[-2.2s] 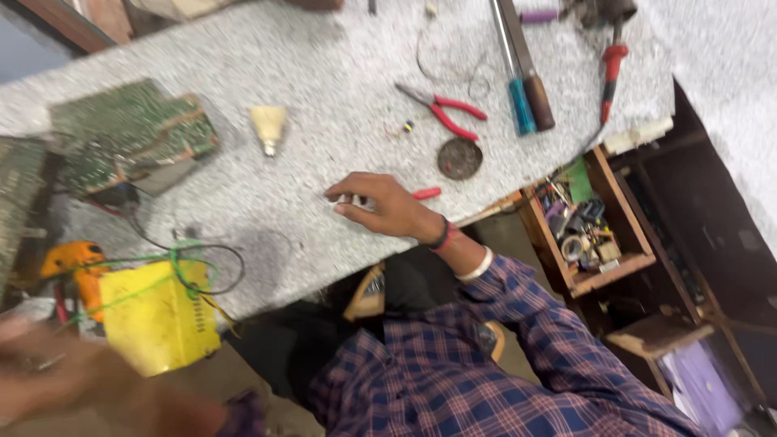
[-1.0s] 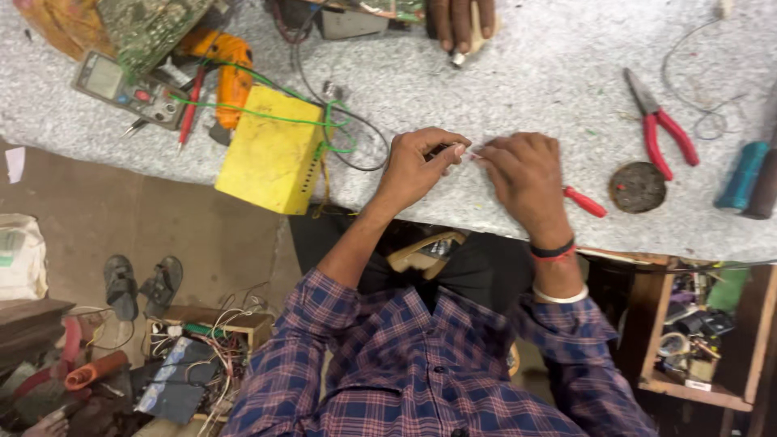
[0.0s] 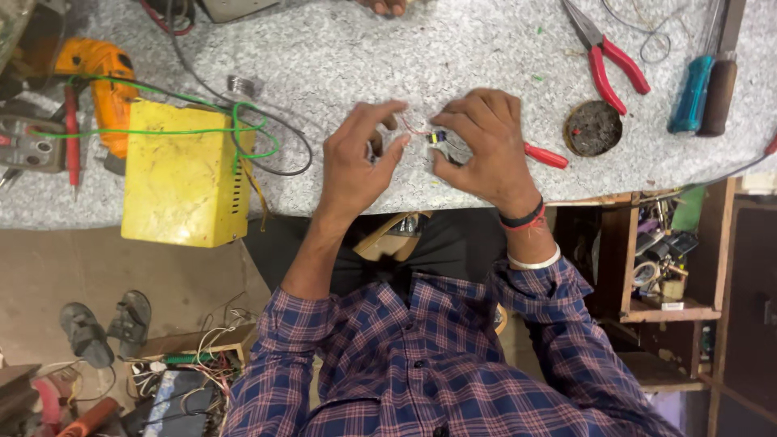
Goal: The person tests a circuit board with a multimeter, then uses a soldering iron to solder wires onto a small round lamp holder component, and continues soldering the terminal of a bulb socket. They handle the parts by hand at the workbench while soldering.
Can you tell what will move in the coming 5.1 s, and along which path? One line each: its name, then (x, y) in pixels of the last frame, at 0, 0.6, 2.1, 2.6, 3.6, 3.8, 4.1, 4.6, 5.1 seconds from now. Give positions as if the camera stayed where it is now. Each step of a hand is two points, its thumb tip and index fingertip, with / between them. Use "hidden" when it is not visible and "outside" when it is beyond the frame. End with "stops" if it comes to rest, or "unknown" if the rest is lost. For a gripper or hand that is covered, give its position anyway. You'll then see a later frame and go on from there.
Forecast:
small driver board with yellow transformer and wires: (436, 137) (431, 140) (419, 138) (414, 136) (415, 114) (414, 115) (410, 116) (432, 102) (433, 98)
small dark circuit component: (375, 148) (390, 147) (382, 148) (377, 147) (372, 133) (371, 132) (373, 130) (362, 121) (351, 125)
left hand: (412, 143)/(407, 101) (411, 141)/(420, 121) (404, 141)/(413, 125) (400, 139)/(410, 124) (395, 123)/(396, 115) (395, 121)/(396, 112) (396, 116)/(394, 107) (388, 104)/(389, 93) (379, 106)/(372, 72)
right hand: (436, 153)/(439, 125) (432, 151)/(433, 128) (435, 156)/(452, 106) (405, 150)/(411, 108) (719, 100)/outside outside (407, 125)/(405, 95) (423, 116)/(425, 88) (428, 113)/(428, 85)

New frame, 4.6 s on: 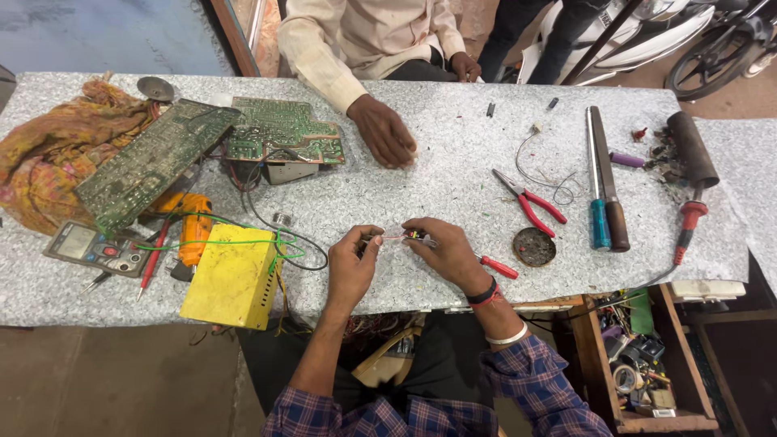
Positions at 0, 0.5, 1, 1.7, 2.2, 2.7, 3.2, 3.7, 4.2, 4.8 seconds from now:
small driver board with yellow transformer and wires: (413, 234) (413, 231) (402, 239) (412, 235) (418, 226) (420, 231) (399, 249) (415, 238) (404, 246) (396, 243)
small dark circuit component: (362, 248) (354, 250) (374, 256) (377, 250) (371, 252) (365, 254) (373, 262) (365, 259) (382, 252) (367, 249)
left hand: (381, 236)/(382, 229) (374, 237)/(370, 216) (393, 251)/(391, 237) (386, 244)/(380, 241) (380, 241)/(375, 236) (387, 250)/(381, 241) (395, 258)/(392, 251) (387, 253)/(383, 249) (399, 246)/(394, 228) (385, 241)/(387, 233)
right hand: (407, 244)/(406, 225) (411, 242)/(409, 223) (405, 249)/(399, 231) (410, 241)/(406, 227) (415, 231)/(414, 217) (423, 234)/(416, 223) (408, 254)/(403, 248) (420, 242)/(416, 236) (412, 246)/(407, 236) (400, 255)/(399, 233)

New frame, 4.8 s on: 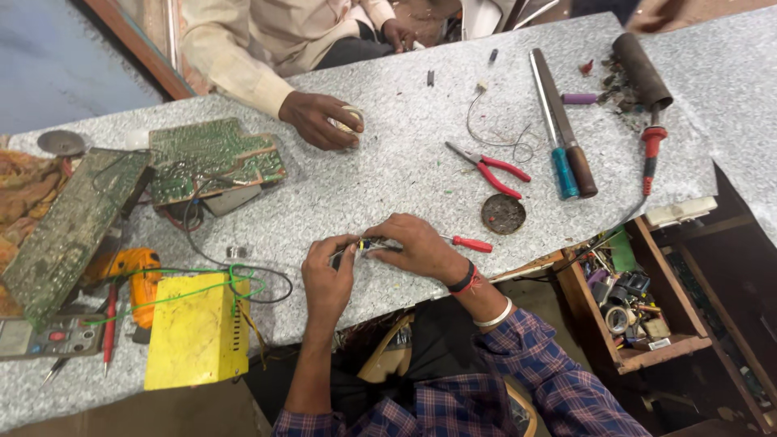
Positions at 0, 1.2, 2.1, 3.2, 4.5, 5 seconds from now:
small driver board with yellow transformer and wires: (364, 245) (367, 251) (382, 231) (356, 235) hidden hidden
small dark circuit component: (336, 259) (337, 263) (312, 258) (344, 253) hidden hidden
cream LED bulb housing: (348, 120) (348, 120) (348, 120) (348, 120) (357, 244) (359, 242)
small red screwdriver: (463, 242) (463, 242) (463, 242) (463, 242) (452, 244) (423, 213)
left hand: (353, 246)/(352, 237) (357, 255)/(350, 236) (325, 245)/(320, 235) (358, 244)/(351, 231) (374, 251)/(348, 225) (360, 247)/(349, 229)
right hand: (371, 257)/(365, 235) (380, 251)/(367, 241) (389, 231)/(380, 220) (369, 181)/(364, 135) (432, 246)/(437, 232) (419, 211)/(427, 202)

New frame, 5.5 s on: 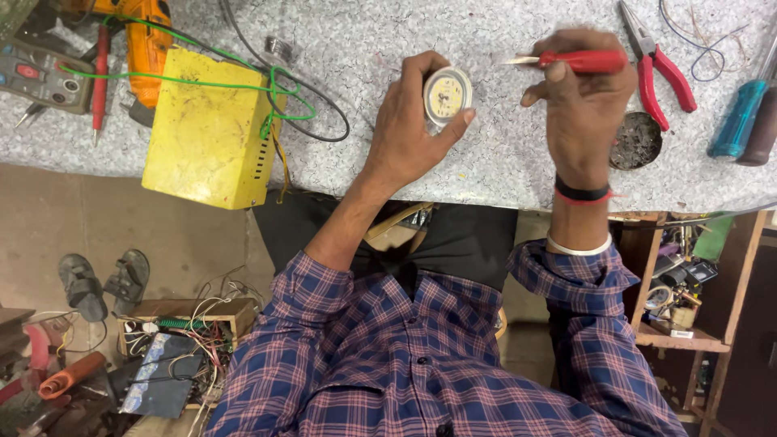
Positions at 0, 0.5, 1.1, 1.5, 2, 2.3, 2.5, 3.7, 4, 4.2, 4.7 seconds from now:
cream LED bulb housing: (447, 96) (450, 116) (451, 115) (452, 116) (451, 115) (449, 115) (448, 117) (443, 116) (443, 117) (444, 117) (437, 104)
small red screwdriver: (565, 61) (523, 82) (522, 82) (522, 81) (523, 80) (521, 99) (521, 97) (511, 87) (508, 95) (517, 96) (520, 115)
left hand: (475, 117)/(446, 62) (479, 137)/(464, 80) (481, 136)/(463, 82) (479, 137)/(462, 84) (476, 135)/(461, 84) (462, 128)/(457, 82) (462, 132)/(456, 87) (460, 131)/(456, 87) (459, 133)/(454, 88) (459, 132)/(454, 87) (463, 123)/(445, 69)
right hand: (552, 67)/(567, 37) (512, 86)/(579, 34) (512, 83)/(569, 39) (511, 83)/(569, 42) (513, 82)/(557, 51) (511, 92)/(521, 95) (506, 90)/(518, 92) (505, 100)/(515, 58) (516, 85)/(512, 91) (515, 96)/(527, 70) (516, 103)/(520, 106)

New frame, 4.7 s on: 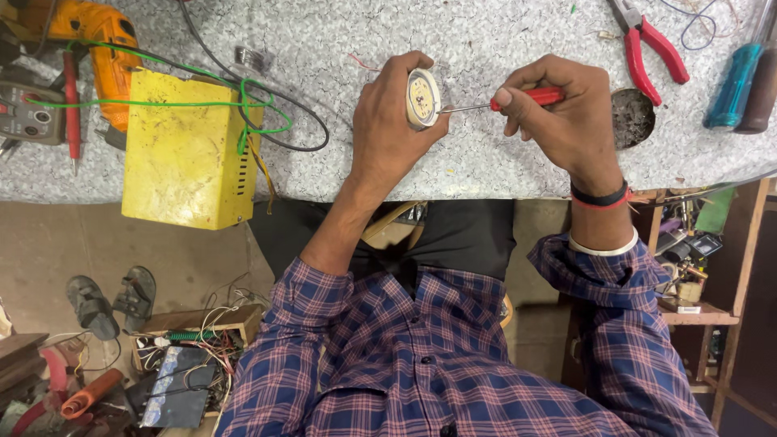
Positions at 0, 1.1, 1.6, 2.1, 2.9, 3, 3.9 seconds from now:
small red screwdriver: (507, 102) (491, 105) (491, 111) (494, 107) (494, 102) (491, 95) (545, 78)
left hand: (448, 116)/(424, 63) (436, 112)/(425, 68) (439, 113)/(425, 67) (437, 114)/(425, 67) (438, 112)/(422, 64) (437, 111)/(422, 64) (424, 80)/(432, 24)
right hand: (501, 92)/(506, 94) (493, 89)/(498, 115) (485, 109)/(490, 110) (479, 108)/(485, 101) (482, 102)/(484, 91) (490, 110)/(494, 73) (530, 63)/(545, 73)

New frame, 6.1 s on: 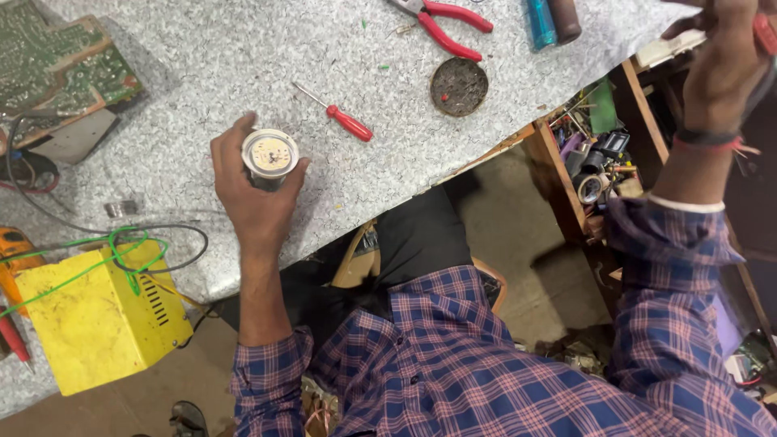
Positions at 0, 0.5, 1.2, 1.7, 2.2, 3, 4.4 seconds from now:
red and black soldering iron: (764, 34) (546, 87) (554, 51) (487, 93) (400, 112) (374, 124) (382, 140)
left hand: (305, 167)/(252, 122) (309, 166)/(253, 127) (305, 163)/(233, 112) (315, 163)/(254, 120) (299, 149)/(254, 129) (302, 153)/(257, 131) (308, 149)/(264, 127)
right hand: outside/(677, 6) (536, 100)/(542, 77) (584, 50)/(563, 50) (511, 95)/(494, 74) (424, 128)/(412, 99) (388, 141)/(374, 115) (402, 157)/(391, 141)

